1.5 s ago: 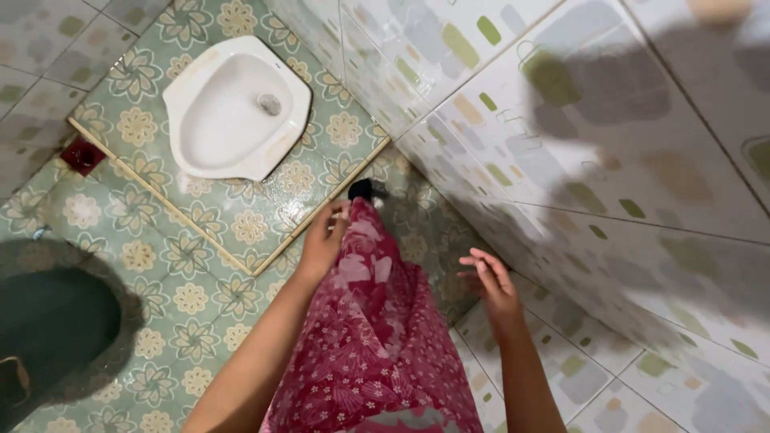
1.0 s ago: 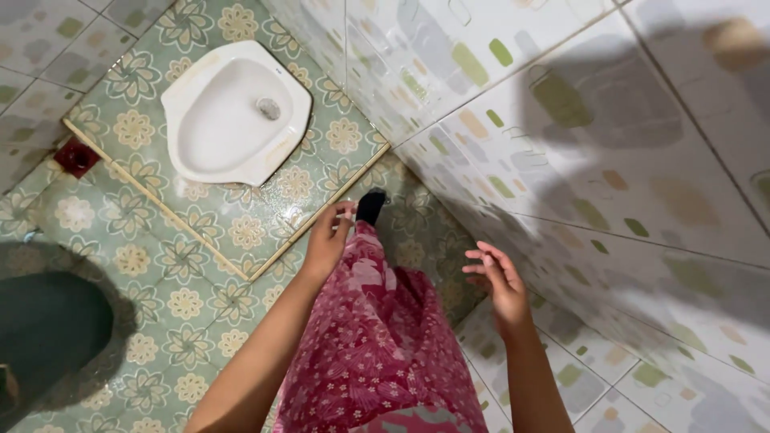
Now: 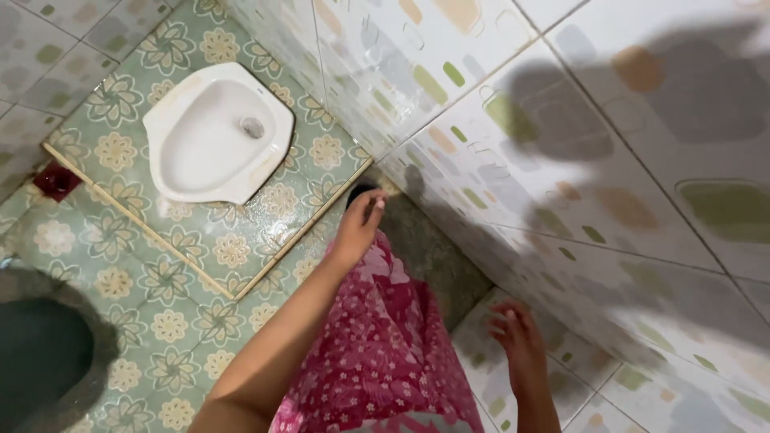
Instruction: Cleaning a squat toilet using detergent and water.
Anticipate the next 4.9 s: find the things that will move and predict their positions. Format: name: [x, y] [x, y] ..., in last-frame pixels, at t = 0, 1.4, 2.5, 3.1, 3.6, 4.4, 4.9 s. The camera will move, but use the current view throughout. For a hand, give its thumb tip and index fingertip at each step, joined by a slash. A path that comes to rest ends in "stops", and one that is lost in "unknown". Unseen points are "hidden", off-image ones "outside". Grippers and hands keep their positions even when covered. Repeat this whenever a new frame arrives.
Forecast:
left hand: [381, 203]/[383, 194] [386, 213]/[389, 203] [314, 235]/[317, 227] [357, 248]/[363, 235] [419, 249]/[423, 234] [365, 256]/[373, 243] [363, 213]/[371, 206]
right hand: [512, 313]/[505, 303] [472, 288]/[463, 276] [533, 352]/[523, 344] [428, 238]/[421, 229] [480, 319]/[474, 310] [477, 292]/[471, 281] [474, 315]/[469, 304]

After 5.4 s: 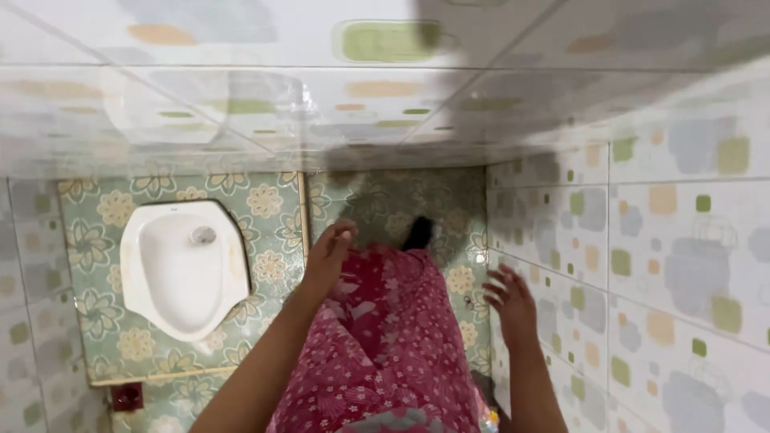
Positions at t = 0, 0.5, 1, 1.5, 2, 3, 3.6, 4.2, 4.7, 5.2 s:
left hand: [350, 234]/[355, 225] [420, 244]/[424, 238] [391, 233]/[392, 230] [338, 228]/[343, 227] [430, 181]/[438, 175] [439, 204]/[442, 203] [457, 248]/[456, 248] [466, 239]/[467, 239] [404, 246]/[406, 248] [451, 236]/[451, 236]
right hand: [507, 277]/[499, 267] [534, 330]/[528, 318] [539, 294]/[533, 283] [516, 293]/[509, 281] [518, 341]/[513, 330] [536, 294]/[530, 281] [459, 237]/[453, 230] [485, 324]/[479, 314] [501, 268]/[495, 259] [508, 302]/[502, 289]

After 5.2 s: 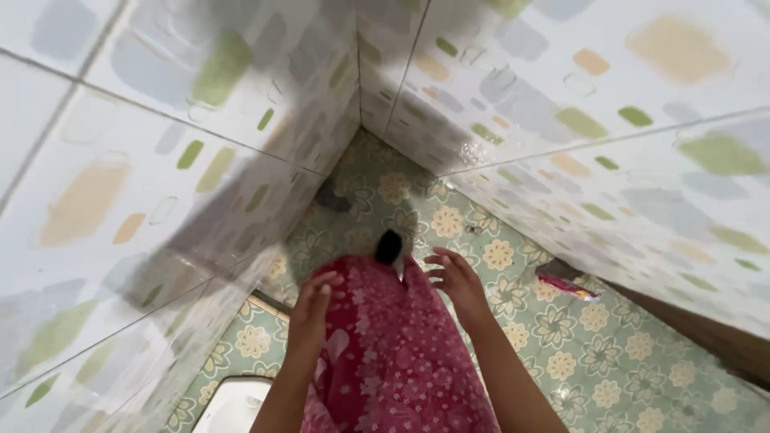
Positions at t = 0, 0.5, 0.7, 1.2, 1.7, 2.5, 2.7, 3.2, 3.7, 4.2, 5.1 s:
left hand: [327, 286]/[336, 276] [320, 250]/[327, 240] [334, 234]/[341, 224] [329, 198]/[337, 188] [349, 196]/[357, 186] [370, 212]/[382, 205] [365, 197]/[375, 191] [410, 232]/[418, 232] [386, 232]/[395, 234] [415, 256]/[422, 253] [444, 236]/[452, 235]
right hand: [445, 260]/[434, 251] [446, 192]/[433, 183] [473, 194]/[458, 184] [480, 185]/[465, 176] [527, 217]/[511, 205] [555, 243]/[539, 228] [547, 268]/[538, 251] [594, 335]/[586, 315] [574, 357]/[569, 337] [594, 365]/[590, 349] [567, 383]/[565, 366]

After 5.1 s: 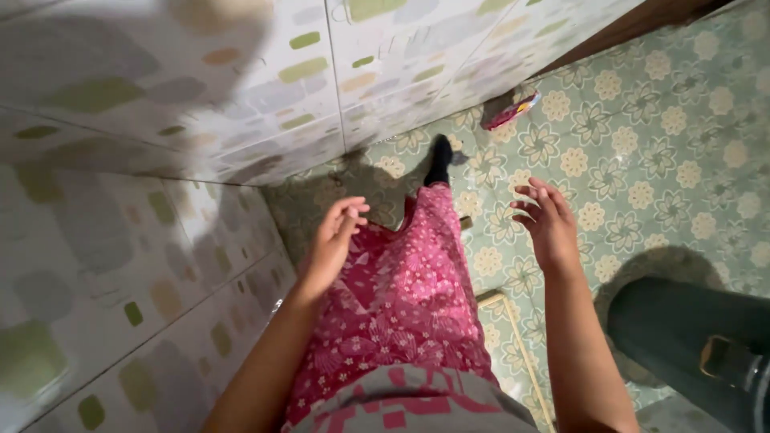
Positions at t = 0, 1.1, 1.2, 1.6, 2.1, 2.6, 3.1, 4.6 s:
left hand: [353, 211]/[362, 201] [350, 241]/[359, 240] [352, 231]/[361, 231] [326, 249]/[331, 246] [270, 296]/[275, 287] [344, 263]/[342, 265] [381, 243]/[378, 247] [496, 215]/[498, 212]
right hand: [543, 194]/[533, 183] [450, 238]/[434, 234] [476, 249]/[460, 245] [511, 187]/[497, 181] [350, 149]/[334, 141] [498, 230]/[480, 223] [595, 218]/[581, 208] [541, 255]/[528, 244]

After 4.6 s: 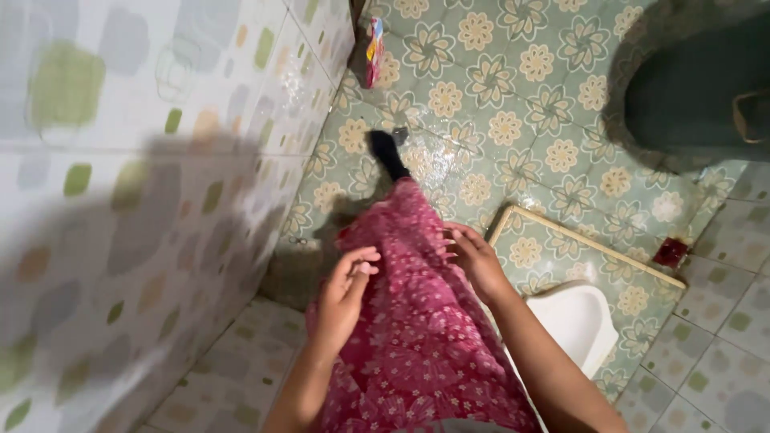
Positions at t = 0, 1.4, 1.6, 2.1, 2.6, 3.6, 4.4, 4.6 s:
left hand: [365, 267]/[372, 253] [461, 100]/[460, 103] [502, 102]/[503, 104] [493, 82]/[495, 88] [524, 95]/[524, 108] [541, 126]/[542, 131] [570, 107]/[570, 112] [564, 105]/[563, 112]
right hand: [457, 233]/[443, 226] [517, 18]/[506, 23] [584, 68]/[572, 74] [554, 86]/[535, 91] [577, 160]/[559, 165] [572, 162]/[558, 159] [642, 104]/[617, 109] [684, 86]/[665, 83]

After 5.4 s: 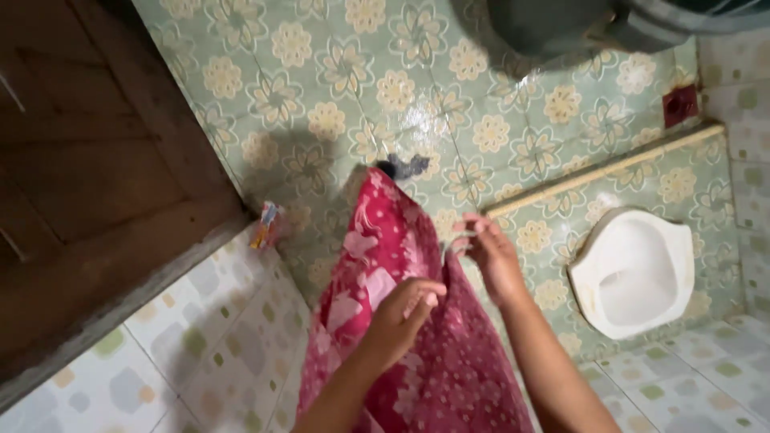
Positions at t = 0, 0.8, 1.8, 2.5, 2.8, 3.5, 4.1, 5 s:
left hand: [432, 299]/[441, 290] [320, 191]/[334, 187] [402, 125]/[410, 125] [336, 130]/[348, 129] [333, 146]/[346, 145] [324, 145]/[336, 145] [297, 133]/[313, 132] [352, 131]/[366, 132]
right hand: [477, 226]/[461, 221] [355, 176]/[341, 171] [404, 168]/[396, 157] [341, 171]/[334, 157] [392, 184]/[380, 176] [375, 168]/[363, 157] [366, 140]/[352, 130] [371, 152]/[359, 144]

